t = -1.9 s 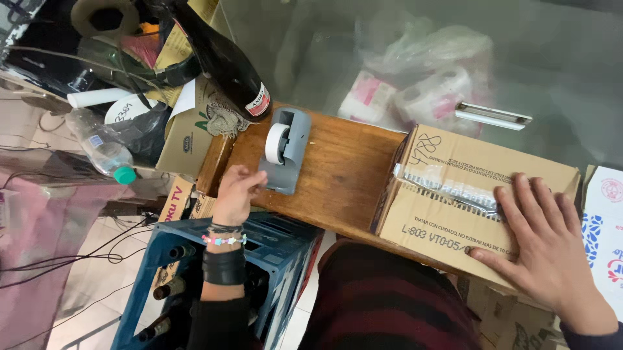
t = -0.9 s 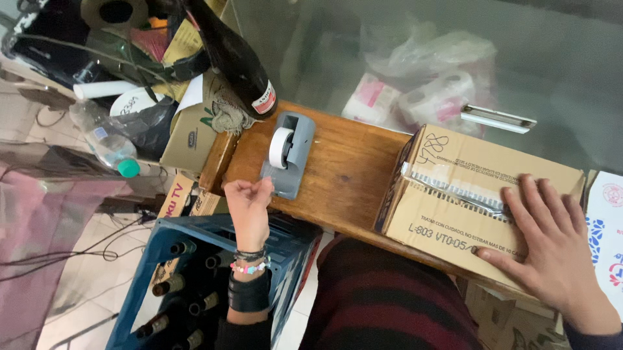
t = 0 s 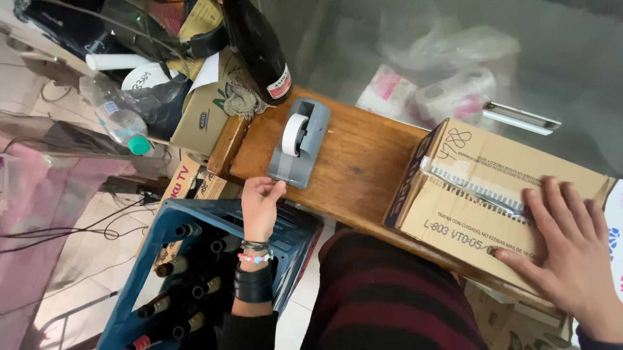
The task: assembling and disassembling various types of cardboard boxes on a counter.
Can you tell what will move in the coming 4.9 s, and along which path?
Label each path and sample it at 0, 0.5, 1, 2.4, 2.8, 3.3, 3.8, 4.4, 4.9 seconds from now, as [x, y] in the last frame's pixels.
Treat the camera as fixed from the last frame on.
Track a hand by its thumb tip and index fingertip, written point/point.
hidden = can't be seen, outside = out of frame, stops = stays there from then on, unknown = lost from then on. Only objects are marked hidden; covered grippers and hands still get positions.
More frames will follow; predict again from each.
brown cardboard box marked 4788: [501, 207] [501, 204] [505, 203] [536, 214] [519, 209] [516, 209] [523, 208] stops
strip of clear tape: [284, 170] [282, 175] hidden [570, 230] [533, 226] [531, 234] [544, 231] stops
left hand: [280, 183]/[270, 182] [279, 183]/[262, 180] [274, 194]/[263, 184] [597, 238]/[596, 227] [563, 231]/[560, 215] [560, 237]/[542, 203] [565, 233]/[551, 206] [568, 229]/[546, 208] [571, 240]/[569, 236]
right hand: [499, 257]/[528, 191] [499, 257]/[530, 190] [502, 258]/[534, 190] [571, 243]/[611, 201] [560, 246]/[611, 203] [555, 248]/[616, 205] [585, 246]/[618, 203] [568, 245]/[621, 202] [573, 247]/outside

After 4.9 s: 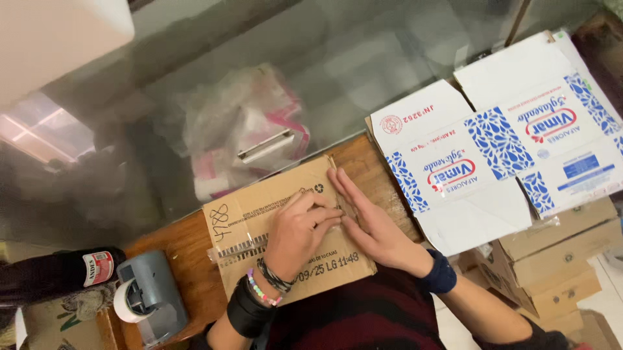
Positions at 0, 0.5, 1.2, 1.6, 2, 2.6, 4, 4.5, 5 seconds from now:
brown cardboard box marked 4788: [289, 231] [291, 236] [286, 236] [284, 239] [285, 239] [305, 228] [314, 213] [317, 209] [317, 209]
left hand: [341, 217]/[341, 213] [340, 218]/[336, 209] [326, 223]/[334, 201] [335, 225]/[338, 216] [334, 233]/[338, 220] outside/[167, 342] [138, 332]/[156, 327] [135, 328]/[142, 327] [150, 332]/[158, 330]
right hand: [346, 220]/[338, 168] [344, 218]/[341, 171] [343, 218]/[335, 173] [361, 216]/[344, 193] [370, 225]/[342, 216] [358, 229]/[355, 212] [364, 213]/[359, 197] [364, 212]/[354, 189] [364, 212]/[353, 189]

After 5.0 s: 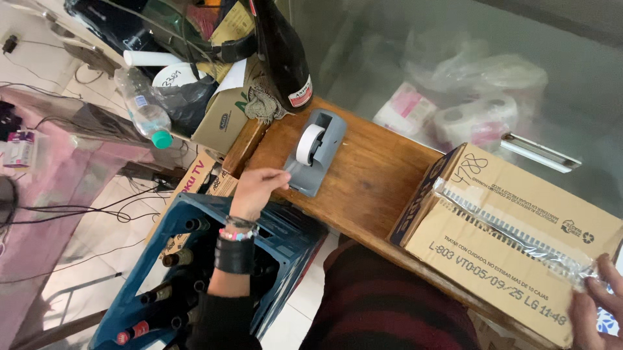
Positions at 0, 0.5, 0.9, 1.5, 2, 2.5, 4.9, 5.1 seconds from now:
strip of clear tape: [293, 171] [295, 177] [295, 182] [293, 181] [293, 180] [290, 188] hidden hidden
left hand: [291, 176]/[291, 180] [287, 185]/[287, 187] [289, 193]/[286, 193] [289, 191]/[285, 195] [288, 190]/[285, 193] [287, 193]/[287, 198] unknown
right hand: [579, 297]/[593, 271] [580, 300]/[590, 280] [581, 300]/[588, 285] [584, 298]/[592, 282] [583, 296]/[590, 286] [580, 298]/[592, 286] [587, 296]/[596, 281] [589, 298]/[598, 280]

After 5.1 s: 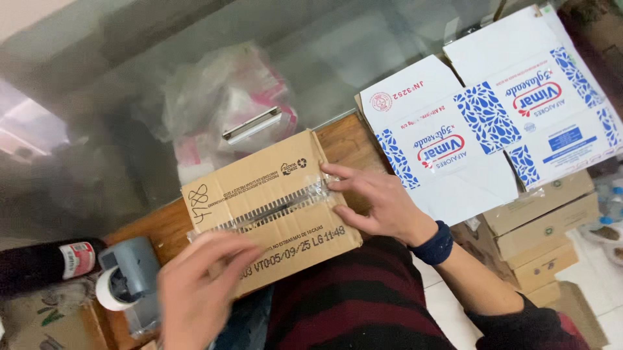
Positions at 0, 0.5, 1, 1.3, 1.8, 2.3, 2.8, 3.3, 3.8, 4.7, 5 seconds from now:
left hand: [255, 248]/[250, 242] [329, 198]/[333, 191] [330, 202]/[328, 195] [330, 196]/[314, 187] [330, 203]/[340, 195] [323, 225]/[337, 195] [296, 232]/[295, 204] [173, 290]/[155, 272] [215, 270]/[201, 247] [187, 258]/[170, 230] [151, 256]/[172, 221]
right hand: [334, 206]/[330, 188] [340, 207]/[335, 186] [337, 211]/[332, 188] [339, 209]/[334, 187] [341, 211]/[336, 186] [341, 211]/[334, 185] [335, 214]/[326, 184] [349, 209]/[340, 180] [308, 233]/[294, 211] [368, 195]/[353, 163] [358, 188]/[356, 153]

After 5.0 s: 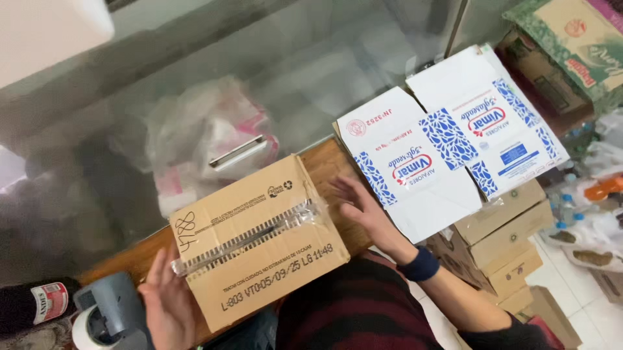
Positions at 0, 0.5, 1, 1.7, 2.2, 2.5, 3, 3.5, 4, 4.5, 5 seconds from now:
brown cardboard box marked 4788: [259, 241] [260, 237] [262, 238] [303, 300] [328, 323] outside outside [526, 314] [509, 297] [515, 294] [528, 299]
left hand: [141, 287]/[160, 251] [141, 289]/[177, 248] [211, 266]/[202, 251] [253, 324]/[233, 290] [231, 343]/[225, 311] outside/[376, 315] outside/[498, 344] [506, 330]/[476, 313] [495, 307]/[468, 299] [501, 309]/[472, 297] [493, 315]/[467, 309]
right hand: [344, 206]/[339, 175] [332, 203]/[330, 178] [317, 201]/[324, 182] [381, 276]/[375, 253] [435, 340]/[421, 291] outside outside [552, 301]/[535, 289] [531, 283]/[517, 272] [542, 281]/[536, 273] [560, 287]/[561, 279]

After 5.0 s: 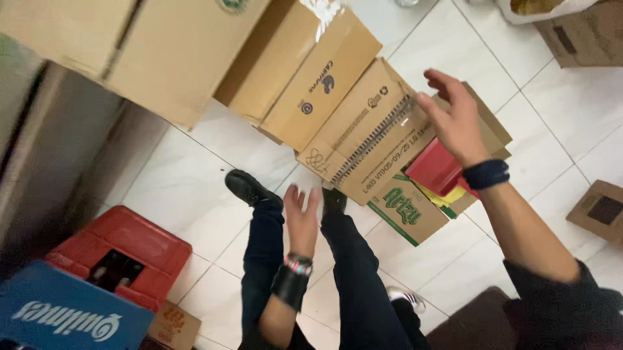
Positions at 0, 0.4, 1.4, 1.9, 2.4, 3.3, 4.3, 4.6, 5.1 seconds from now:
left hand: [313, 187]/[292, 184] [286, 274]/[263, 251] unknown
right hand: [414, 95]/[428, 72] [484, 142]/[490, 112] unknown

